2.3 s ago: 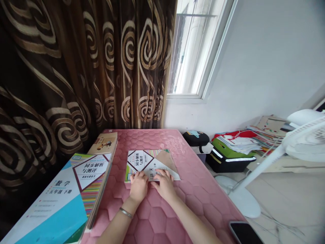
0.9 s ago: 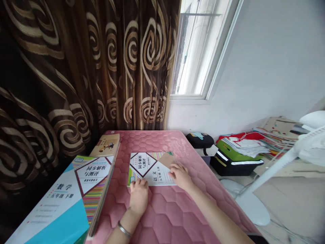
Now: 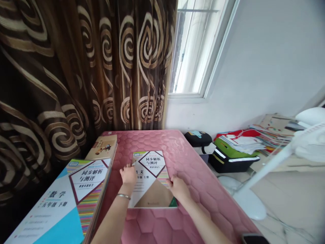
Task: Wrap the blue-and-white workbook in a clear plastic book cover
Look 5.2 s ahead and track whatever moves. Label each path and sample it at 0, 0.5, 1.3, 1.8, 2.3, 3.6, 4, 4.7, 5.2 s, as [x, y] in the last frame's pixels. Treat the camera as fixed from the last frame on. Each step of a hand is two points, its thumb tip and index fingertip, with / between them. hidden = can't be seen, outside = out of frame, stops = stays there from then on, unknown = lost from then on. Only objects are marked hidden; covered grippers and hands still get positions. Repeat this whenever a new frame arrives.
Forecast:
left hand: [131, 170]/[134, 170] [134, 177]/[136, 171] [154, 207]/[155, 198] [154, 203]/[155, 200] [153, 201]/[154, 200] [164, 197]/[165, 199] [162, 195]/[163, 199] [165, 202]/[165, 200] [161, 195]/[162, 201]
right hand: [169, 178]/[170, 181] [169, 179]/[170, 182] [177, 204]/[174, 200] [175, 199]/[174, 205] [173, 193]/[176, 203] [184, 205]/[175, 203] [182, 204]/[176, 202] [175, 196]/[174, 202] [183, 201]/[176, 204]

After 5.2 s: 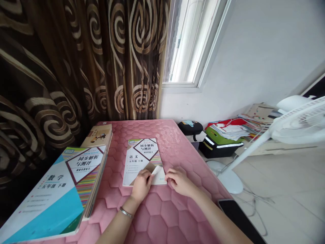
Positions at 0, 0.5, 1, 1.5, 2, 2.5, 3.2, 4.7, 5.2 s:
left hand: [153, 174]/[153, 179] [153, 174]/[153, 179] [153, 174]/[153, 179] [152, 175]/[153, 175] [152, 181]/[158, 179] [155, 179]/[160, 176] [150, 175]/[156, 176] [154, 176]/[158, 170] [153, 176]/[157, 175]
right hand: [172, 178]/[165, 181] [172, 182]/[168, 185] [164, 174]/[162, 172] [168, 171]/[166, 175] [171, 181]/[168, 184] [168, 173]/[164, 175] [153, 163]/[155, 167] [172, 180]/[170, 188] [168, 179]/[166, 185]

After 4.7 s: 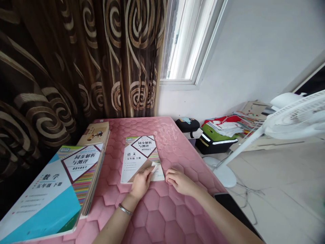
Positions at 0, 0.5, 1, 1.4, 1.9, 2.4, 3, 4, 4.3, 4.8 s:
left hand: [151, 173]/[156, 167] [150, 173]/[154, 172] [150, 174]/[156, 171] [150, 174]/[157, 172] [150, 175]/[156, 174] [150, 171]/[150, 172] [151, 170]/[149, 171] [152, 175]/[160, 170] [152, 176]/[160, 170] [157, 179]/[162, 174]
right hand: [169, 177]/[168, 184] [165, 176]/[164, 181] [168, 175]/[164, 179] [167, 177]/[165, 180] [165, 172]/[162, 173] [159, 163]/[156, 162] [155, 159]/[154, 164] [168, 175]/[167, 182] [166, 178]/[165, 182] [170, 182]/[161, 181]

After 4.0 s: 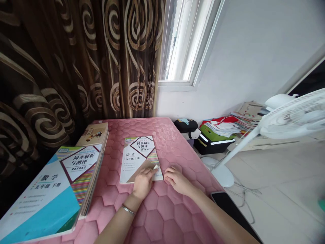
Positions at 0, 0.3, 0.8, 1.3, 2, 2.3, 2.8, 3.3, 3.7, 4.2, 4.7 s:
white-and-tan Chinese workbook: [141, 159] [140, 159] [141, 159] [140, 159] [141, 158] [140, 158] [141, 160] [140, 159] [140, 159] [143, 154] [146, 146]
left hand: [151, 175]/[159, 170] [151, 176]/[159, 170] [156, 179]/[161, 174] [158, 187]/[161, 178] [135, 191]/[136, 177] [135, 164]/[137, 160] [130, 155]/[127, 147] [128, 164]/[127, 156] [124, 160]/[122, 158] [129, 151]/[127, 154] [129, 143]/[127, 145]
right hand: [167, 175]/[166, 182] [165, 178]/[164, 182] [169, 182]/[160, 181] [163, 183]/[157, 175] [143, 191]/[149, 174] [144, 168]/[143, 167] [145, 150]/[148, 144] [146, 163]/[147, 156] [154, 159]/[158, 156] [156, 148]/[155, 151] [161, 141]/[162, 145]

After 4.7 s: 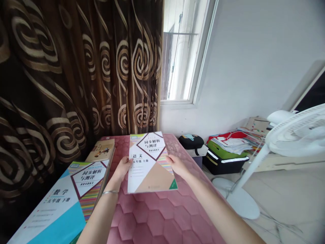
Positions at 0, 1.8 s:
white-and-tan Chinese workbook: [150, 162] [121, 163]
right hand: [165, 156]/[166, 161] [140, 152]/[140, 157]

